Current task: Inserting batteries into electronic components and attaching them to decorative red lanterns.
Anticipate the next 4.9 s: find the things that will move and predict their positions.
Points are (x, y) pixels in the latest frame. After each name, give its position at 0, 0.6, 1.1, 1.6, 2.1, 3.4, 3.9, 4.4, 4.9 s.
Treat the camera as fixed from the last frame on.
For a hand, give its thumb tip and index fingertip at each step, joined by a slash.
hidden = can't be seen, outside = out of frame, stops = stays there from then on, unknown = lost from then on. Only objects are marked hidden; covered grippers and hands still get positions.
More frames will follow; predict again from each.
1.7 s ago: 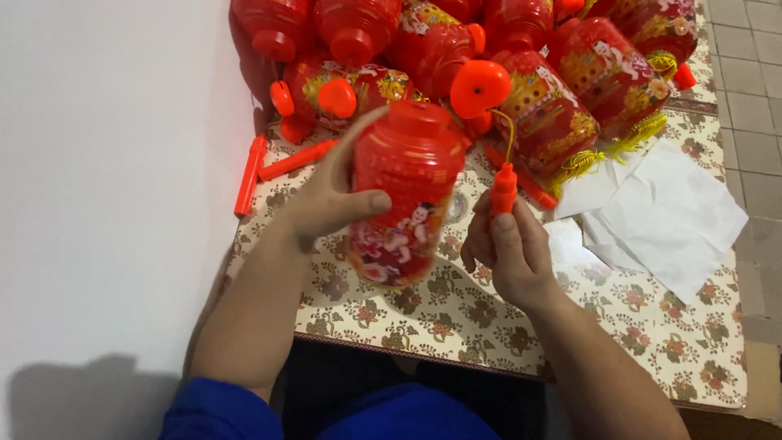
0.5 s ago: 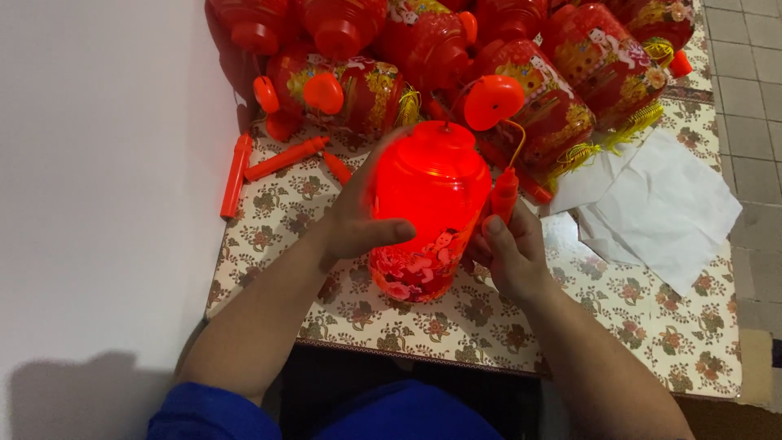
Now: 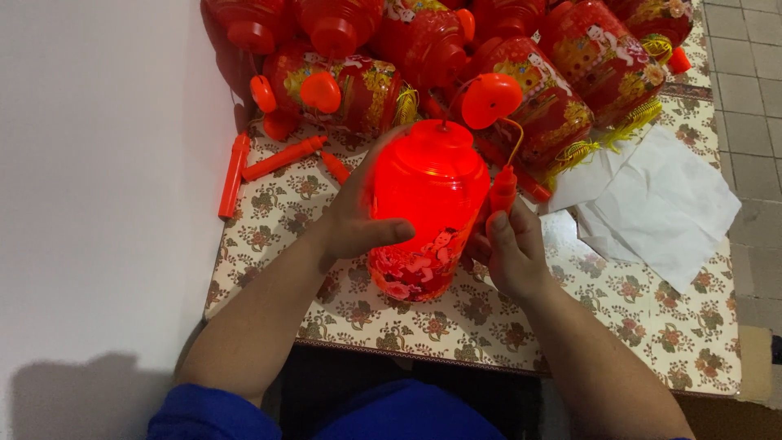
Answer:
red decorative lantern: (425, 213) (426, 214) (426, 214) (426, 215) (417, 208) (284, 196) stops
red tubular lantern handle: (501, 208) (501, 207) (504, 206) (504, 206) (493, 202) (453, 222) (455, 216) stops
left hand: (412, 234)/(412, 127) (416, 237)/(418, 128) (411, 235)/(411, 130) (417, 239)/(420, 131) (424, 251)/(417, 122) (441, 203)/(420, 219) (433, 188)/(420, 216) (428, 184)/(417, 216) (426, 183)/(411, 214)
right hand: (500, 218)/(468, 225) (507, 214)/(468, 224) (514, 212)/(475, 232) (516, 214)/(477, 234) (492, 213)/(458, 221) (452, 227)/(441, 214) (458, 215)/(451, 214) (450, 223)/(448, 202) (446, 220)/(448, 200)

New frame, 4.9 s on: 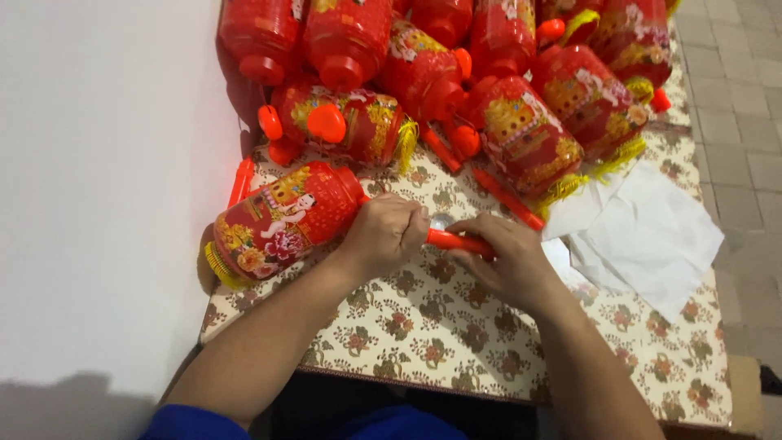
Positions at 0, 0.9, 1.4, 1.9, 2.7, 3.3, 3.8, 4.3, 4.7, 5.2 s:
red tubular lantern handle: (459, 242) (464, 244) (452, 243) (453, 242) (484, 218) (469, 237) (488, 237) (488, 241) (485, 238) (550, 221)
small red handle cap: hidden hidden hidden hidden (428, 239) hidden hidden hidden hidden (444, 254)
blue and white battery: hidden hidden hidden hidden hidden hidden (435, 266) (442, 253) (447, 242) (454, 229)
left hand: (426, 212)/(411, 241) (432, 216)/(419, 246) (434, 213)/(418, 242) (432, 212)/(417, 242) (429, 211)/(421, 230) (436, 214)/(459, 241) (458, 227)/(452, 265) (450, 229)/(470, 263) (456, 234)/(465, 265) (446, 223)/(456, 236)
right hand: (445, 248)/(448, 228) (450, 252)/(451, 232) (457, 243)/(448, 233) (466, 230)/(449, 229) (478, 216)/(476, 205) (461, 244)/(489, 198) (487, 243)/(515, 198) (485, 248)/(580, 194) (488, 241)/(553, 192) (585, 204)/(594, 170)

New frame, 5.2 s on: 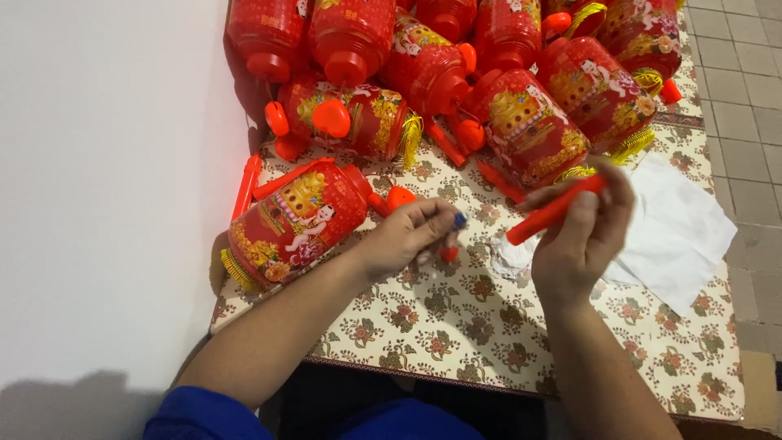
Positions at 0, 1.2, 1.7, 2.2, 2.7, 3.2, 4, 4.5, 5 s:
red tubular lantern handle: (553, 211) (476, 231) (475, 232) (473, 225) (474, 222) (474, 221) (476, 217) (477, 217) (484, 213)
blue and white battery: (458, 221) (448, 209) (449, 215) (448, 202) (448, 192) stops
left hand: (450, 216)/(460, 228) (453, 220)/(454, 202) (435, 213)/(450, 198) (449, 200)/(445, 179) (431, 217)/(448, 209) (436, 210)/(446, 199) (433, 201)/(448, 193) (423, 194)/(443, 188) (432, 257)/(452, 239)
right hand: (589, 194)/(598, 160) (459, 237)/(454, 221) (459, 235)/(453, 223) (459, 228)/(455, 215) (462, 221)/(457, 210) (463, 221)/(459, 211) (456, 220)/(460, 209) (445, 224)/(458, 209) (458, 214)/(462, 201)

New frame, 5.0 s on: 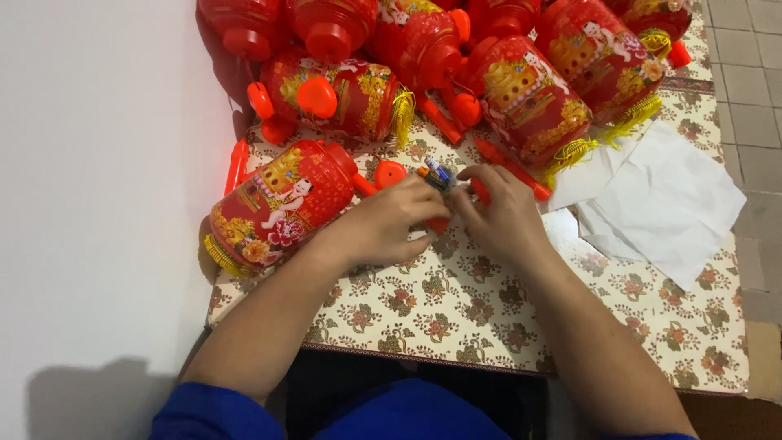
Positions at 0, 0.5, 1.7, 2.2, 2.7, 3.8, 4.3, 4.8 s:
red tubular lantern handle: (480, 191) (486, 196) (473, 194) (474, 199) (468, 200) (469, 203) (468, 204) (472, 210)
small red handle cap: (437, 224) (431, 207) (428, 192) (436, 192) (434, 198) (434, 199) (435, 199) (438, 204)
left hand: (427, 238)/(447, 219) (432, 222)/(436, 203) (434, 199)/(443, 187) (434, 202)/(441, 186) (437, 201)/(444, 192) (435, 200)/(442, 194) (441, 199)/(446, 190) (441, 212)/(448, 199)
right hand: (453, 193)/(458, 179) (492, 173)/(484, 146) (469, 203)/(468, 182) (466, 211)/(463, 189) (460, 211)/(457, 187) (456, 211)/(458, 194) (455, 211)/(453, 191) (455, 217)/(454, 197)

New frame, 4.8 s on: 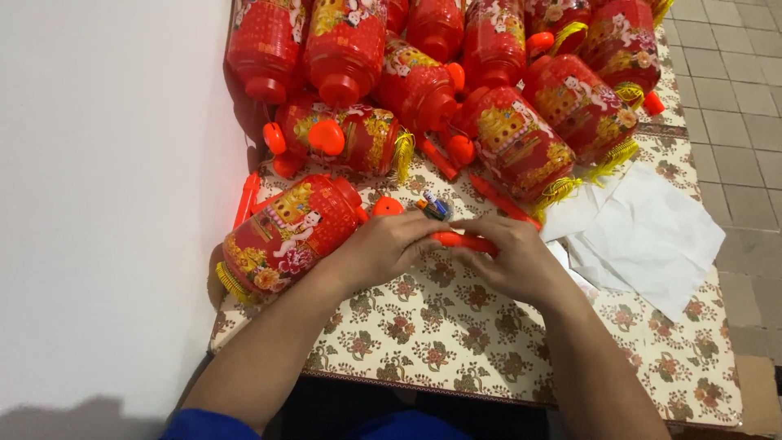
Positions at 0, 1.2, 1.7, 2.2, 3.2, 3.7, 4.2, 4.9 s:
red tubular lantern handle: (468, 242) (468, 244) (462, 242) (465, 243) (456, 243) (463, 235) (462, 228) (459, 198)
small red handle cap: (436, 236) (436, 239) (436, 238) (436, 238) (435, 238) (434, 229) (428, 222) (408, 209)
left hand: (439, 243)/(445, 232) (441, 243)/(445, 231) (441, 243)/(444, 230) (439, 242)/(444, 232) (439, 239)/(443, 232) (434, 233)/(444, 223) (432, 228)/(440, 217) (426, 211)/(432, 197)
right hand: (452, 248)/(451, 230) (456, 253)/(459, 233) (454, 241)/(455, 239) (454, 253)/(458, 236) (450, 247)/(451, 239) (464, 244)/(456, 233) (480, 235)/(471, 219) (494, 257)/(486, 247)

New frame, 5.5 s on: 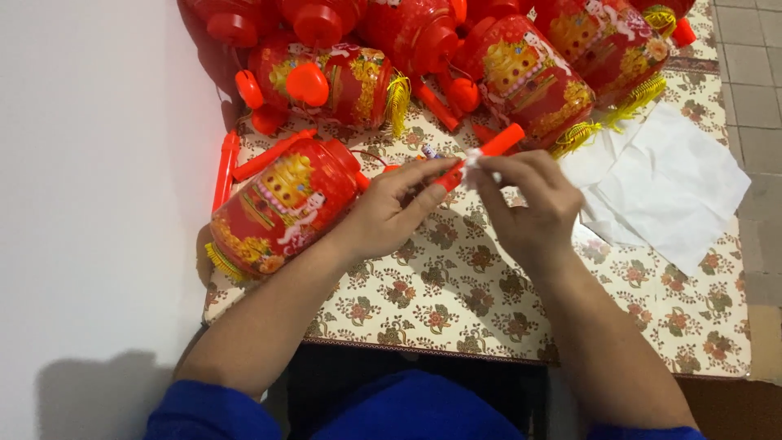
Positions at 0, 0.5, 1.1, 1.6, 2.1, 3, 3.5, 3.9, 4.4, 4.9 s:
red tubular lantern handle: (481, 155) (466, 170) (467, 170) (463, 173) (457, 171) (459, 169) (462, 171) (457, 174) (462, 171) (460, 164)
small crumpled white tissue: (473, 166) (482, 157) (438, 191) (453, 184) (493, 164) (428, 185) (428, 192) (462, 163) (435, 195) (456, 173)
left hand: (442, 183)/(457, 157) (432, 199)/(457, 166) (421, 184)/(452, 164) (420, 173)/(453, 172) (420, 169)/(452, 169) (417, 167)/(448, 196) (416, 158)/(451, 201) (423, 171)/(453, 178) (425, 175)/(456, 178) (440, 197)/(452, 158)
right hand: (476, 169)/(476, 159) (495, 162)/(486, 158) (455, 191)/(445, 188) (462, 192)/(450, 188) (505, 171)/(491, 171) (429, 205)/(419, 192) (429, 209)/(424, 193) (460, 181)/(457, 171) (435, 206)/(429, 186) (458, 185)/(455, 169)

